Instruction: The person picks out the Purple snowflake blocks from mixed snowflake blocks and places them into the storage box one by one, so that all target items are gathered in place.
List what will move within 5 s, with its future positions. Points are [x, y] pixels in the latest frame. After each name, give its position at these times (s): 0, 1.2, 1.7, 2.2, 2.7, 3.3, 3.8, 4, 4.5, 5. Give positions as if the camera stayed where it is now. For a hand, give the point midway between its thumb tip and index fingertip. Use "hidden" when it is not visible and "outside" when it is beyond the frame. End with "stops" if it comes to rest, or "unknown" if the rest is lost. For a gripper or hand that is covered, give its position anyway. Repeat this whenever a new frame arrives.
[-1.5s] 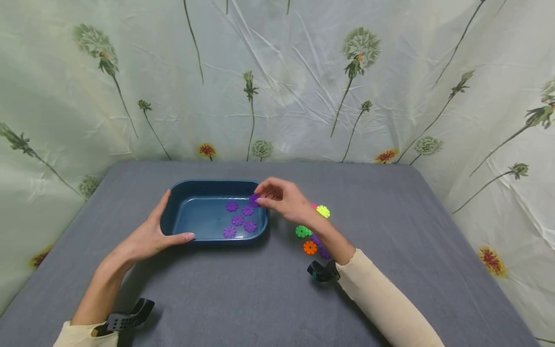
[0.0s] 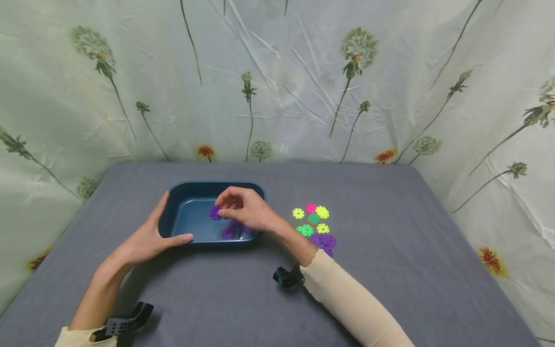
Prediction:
purple snowflake block: [216, 212] [205, 215] [206, 220] stops
right hand: [214, 212] [203, 213] [203, 217] [205, 220] [206, 218] [213, 208] [223, 208] [226, 209] [237, 206] [259, 210]

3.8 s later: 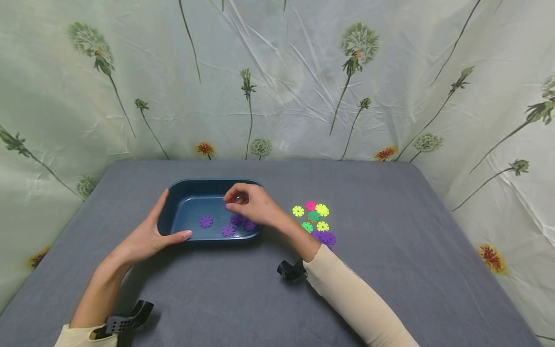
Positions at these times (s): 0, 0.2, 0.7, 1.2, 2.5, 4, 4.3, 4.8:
right hand: [222, 206] [226, 207] [237, 204] [258, 208] [304, 230] [312, 239] stops

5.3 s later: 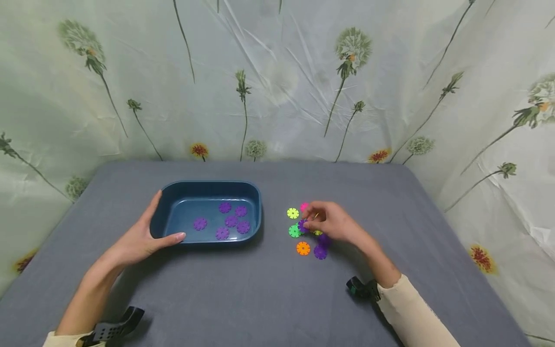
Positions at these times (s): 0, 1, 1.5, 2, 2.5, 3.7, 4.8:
purple snowflake block: [304, 227] [276, 213] [262, 208] [245, 205] [232, 201] [210, 207] [208, 209]
right hand: [302, 225] [275, 213] [261, 207] [243, 203] [229, 199] [207, 207] [206, 207]

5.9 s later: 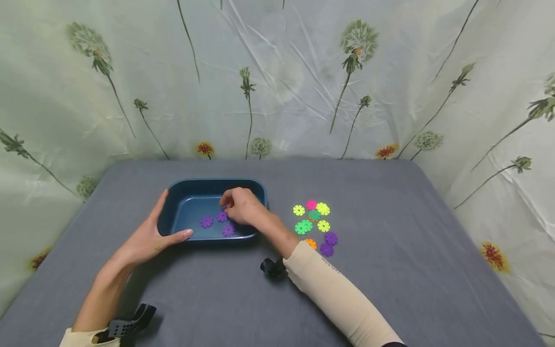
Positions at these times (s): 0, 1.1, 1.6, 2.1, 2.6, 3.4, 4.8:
right hand: [219, 210] [237, 207] [255, 205] [270, 212] [290, 216] [313, 223] [328, 239]

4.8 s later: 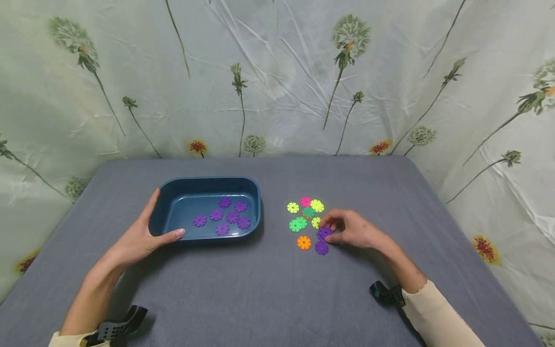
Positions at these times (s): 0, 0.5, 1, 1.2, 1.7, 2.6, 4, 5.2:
purple snowflake block: [325, 233] [323, 225] [308, 217] [303, 214] [289, 211] [266, 202] [236, 193] [209, 197]
right hand: [322, 236] [318, 225] [306, 216] [301, 213] [289, 211] [266, 200] [234, 193] [207, 195]

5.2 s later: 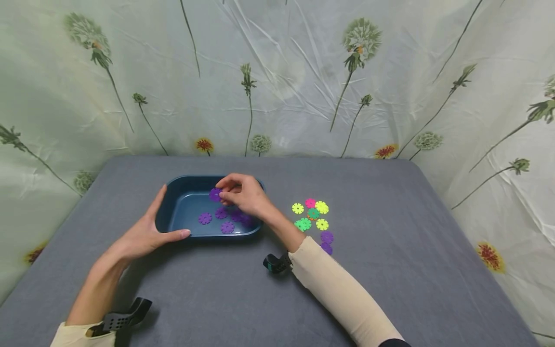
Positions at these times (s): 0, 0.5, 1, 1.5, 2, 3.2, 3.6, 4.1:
purple snowflake block: [216, 195] [210, 199] [209, 199] [209, 203] stops
right hand: [214, 193] [208, 197] [207, 197] [208, 200] [209, 200] [231, 192] [249, 192] [269, 200]

